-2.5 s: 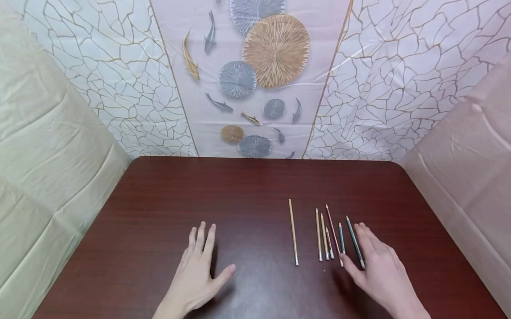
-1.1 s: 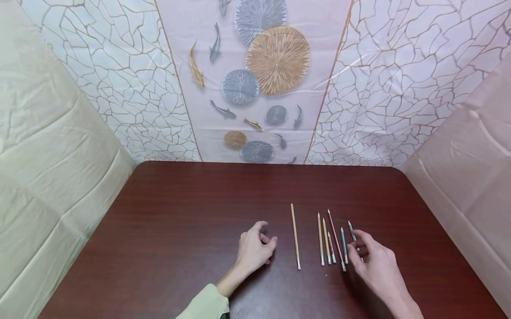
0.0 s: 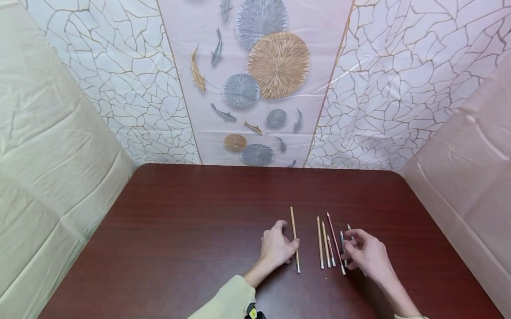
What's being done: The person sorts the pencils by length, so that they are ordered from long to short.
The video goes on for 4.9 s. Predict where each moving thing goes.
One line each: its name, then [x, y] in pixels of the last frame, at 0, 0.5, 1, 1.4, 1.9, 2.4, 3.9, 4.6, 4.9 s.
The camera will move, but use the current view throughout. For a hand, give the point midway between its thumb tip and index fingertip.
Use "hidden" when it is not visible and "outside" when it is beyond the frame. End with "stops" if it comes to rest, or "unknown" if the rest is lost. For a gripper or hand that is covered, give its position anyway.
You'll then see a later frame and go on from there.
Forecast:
long unsharpened yellow pencil: [295, 239] [295, 239] [295, 239] [295, 239] [293, 239] [294, 239] [289, 234] [280, 234] [272, 234]
red pencil: [335, 243] [335, 243] [335, 243] [335, 243] [335, 243] [336, 242] [333, 238] [319, 239] [313, 240]
left hand: [297, 230] [300, 230] [300, 232] [300, 233] [299, 234] [299, 237] [293, 230] [285, 229] [277, 230]
right hand: [347, 237] [345, 238] [344, 237] [341, 237] [338, 239] [338, 237] [335, 232] [323, 233] [317, 235]

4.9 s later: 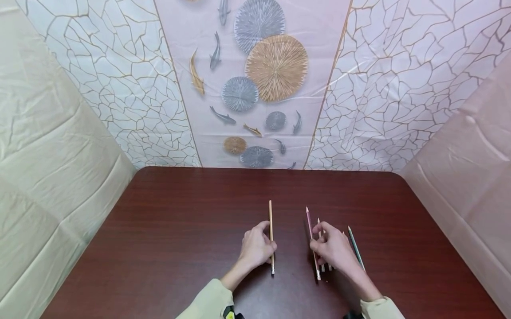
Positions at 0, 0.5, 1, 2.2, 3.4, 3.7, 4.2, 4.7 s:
long unsharpened yellow pencil: [271, 237] [258, 240] [247, 242] [230, 247] stops
red pencil: [313, 243] [303, 244] [290, 246] [267, 249] [246, 248] [242, 249] stops
left hand: [277, 232] [264, 234] [254, 236] [236, 240] stops
right hand: [317, 237] [307, 238] [295, 241] [273, 243] [252, 243] [249, 244] stops

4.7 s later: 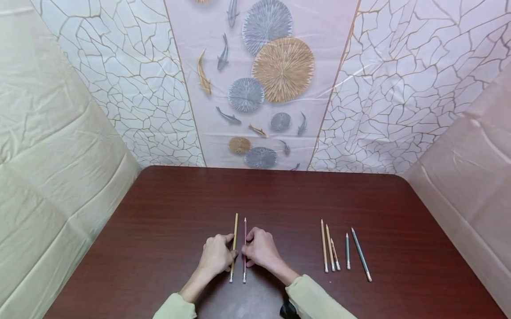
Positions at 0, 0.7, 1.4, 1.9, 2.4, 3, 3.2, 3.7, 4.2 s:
left hand: [241, 241] [241, 241] [240, 240] [238, 238] [247, 236] [258, 239] [262, 238] [267, 236] [273, 239]
right hand: [252, 245] [251, 245] [250, 246] [251, 246] [259, 243] [268, 242] [272, 241] [287, 242] [303, 243]

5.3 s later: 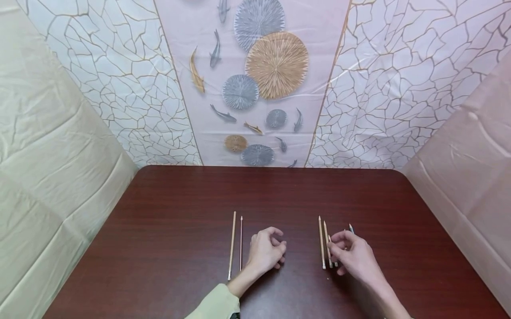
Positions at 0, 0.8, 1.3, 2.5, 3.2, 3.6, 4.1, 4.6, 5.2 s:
left hand: [289, 238] [305, 238] [313, 239] [323, 239] stops
right hand: [333, 241] [343, 241] [346, 241] [351, 242] [359, 241] [363, 241] [369, 242] stops

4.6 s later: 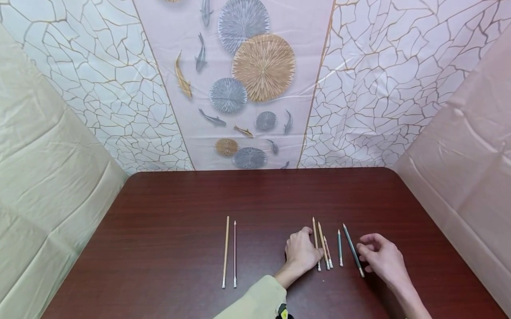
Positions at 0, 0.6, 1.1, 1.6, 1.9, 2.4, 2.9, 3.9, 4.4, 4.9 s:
sharpened yellow pencil: [316, 244] [315, 244] [313, 244] [314, 244] [314, 243] [313, 243] [313, 243] [308, 242] [302, 242] [294, 243]
long green pencil: [354, 250] [354, 250] [354, 250] [352, 250] [352, 250] [354, 250] [356, 250] [346, 245] [337, 245] [329, 245]
left hand: [321, 238] [319, 240] [318, 240] [318, 240] [318, 240] [317, 240] [317, 242] [312, 239] [306, 239] [298, 240]
right hand: [362, 241] [362, 242] [359, 244] [356, 245] [355, 244] [357, 244] [359, 244] [349, 239] [341, 240] [331, 240]

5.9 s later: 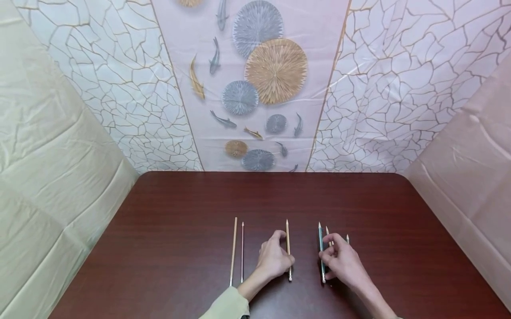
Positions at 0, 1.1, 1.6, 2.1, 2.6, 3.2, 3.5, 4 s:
sharpened yellow pencil: [289, 250] [269, 251] [262, 252] [259, 254] [258, 256] stops
long green pencil: [321, 252] [309, 253] [306, 253] [301, 255] [293, 256] [277, 258] [272, 258] [267, 258]
left hand: [293, 246] [274, 247] [266, 248] [263, 250] [262, 253] [262, 259] stops
right hand: [324, 247] [312, 248] [309, 249] [305, 250] [295, 252] [280, 254] [275, 253] [270, 253]

